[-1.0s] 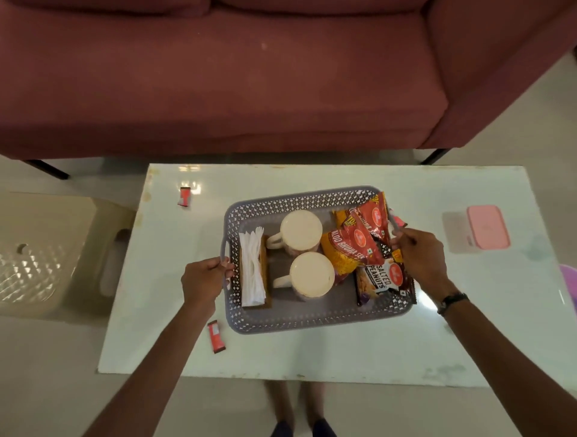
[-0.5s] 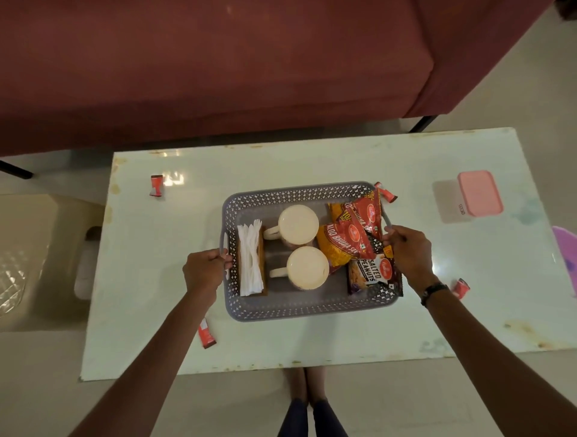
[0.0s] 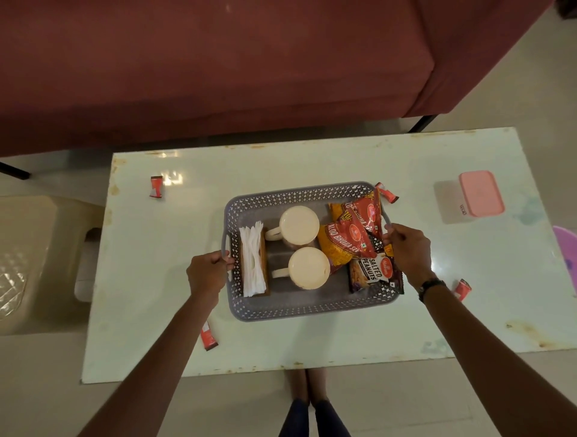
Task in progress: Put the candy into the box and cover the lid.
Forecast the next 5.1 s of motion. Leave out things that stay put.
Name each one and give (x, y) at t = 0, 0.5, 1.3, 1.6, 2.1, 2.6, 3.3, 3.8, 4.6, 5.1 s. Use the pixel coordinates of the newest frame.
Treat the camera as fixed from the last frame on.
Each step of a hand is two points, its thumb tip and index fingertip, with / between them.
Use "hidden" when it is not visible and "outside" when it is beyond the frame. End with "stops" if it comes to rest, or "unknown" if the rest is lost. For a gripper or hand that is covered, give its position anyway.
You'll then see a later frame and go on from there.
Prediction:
clear plastic box: (473, 198) (473, 198) (471, 229) (465, 242) (466, 237) (441, 229) stops
pink plastic lid: (482, 193) (482, 193) (477, 226) (483, 238) (496, 234) (507, 232) (482, 226) stops
red wrapped candy: (462, 290) (462, 290) (462, 290) (462, 290) (462, 290) (462, 290) (460, 288) (451, 232) (432, 223) (432, 223)
left hand: (226, 260)/(230, 254) (306, 228)/(307, 216) (447, 235)/(444, 232) (446, 209)/(459, 223) (438, 209)/(460, 229) (436, 213)/(422, 217) (472, 282)/(457, 277) (481, 227)/(464, 228) (441, 242)/(433, 237) (358, 264)/(353, 258)
right hand: (398, 230)/(385, 231) (426, 212)/(430, 202) (465, 238)/(474, 212) (477, 241)/(483, 215) (512, 231)/(491, 211) (529, 224)/(503, 221) (510, 249)/(513, 237) (506, 240)/(501, 224) (454, 213)/(442, 208) (369, 223)/(355, 217)

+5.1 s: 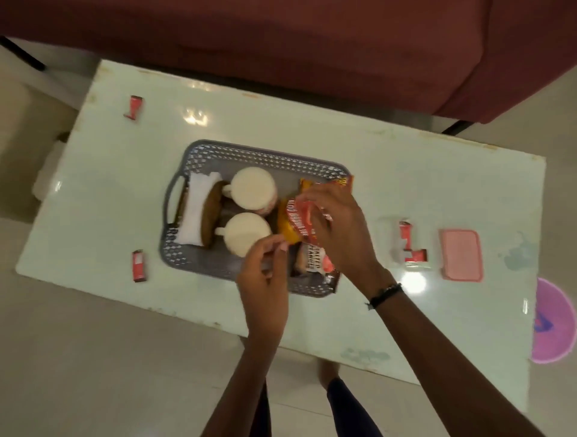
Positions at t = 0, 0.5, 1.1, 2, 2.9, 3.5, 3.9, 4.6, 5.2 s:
pink plastic lid: (462, 255) (462, 255) (462, 255) (462, 255) (462, 255) (461, 234) (421, 238) (415, 238) (409, 245)
red wrapped candy: (139, 266) (135, 265) (127, 196) (157, 194) (413, 244) (413, 244) hidden hidden hidden
red wrapped candy: (133, 107) (133, 107) (133, 105) (176, 182) (429, 238) (429, 238) hidden hidden hidden
left hand: (282, 244)/(282, 237) (126, 262)/(118, 264) (123, 197)/(120, 201) (147, 181)/(154, 185) (403, 243)/(402, 234) (408, 243)/(402, 227) (405, 243)/(399, 228) (405, 232)/(400, 227) (401, 232)/(398, 218)
right hand: (315, 206)/(303, 195) (139, 218)/(123, 220) (140, 144)/(123, 120) (166, 177)/(165, 169) (439, 240)/(440, 229) (465, 244)/(472, 218) (416, 237)/(437, 223) (412, 245)/(430, 225) (428, 262)/(443, 239)

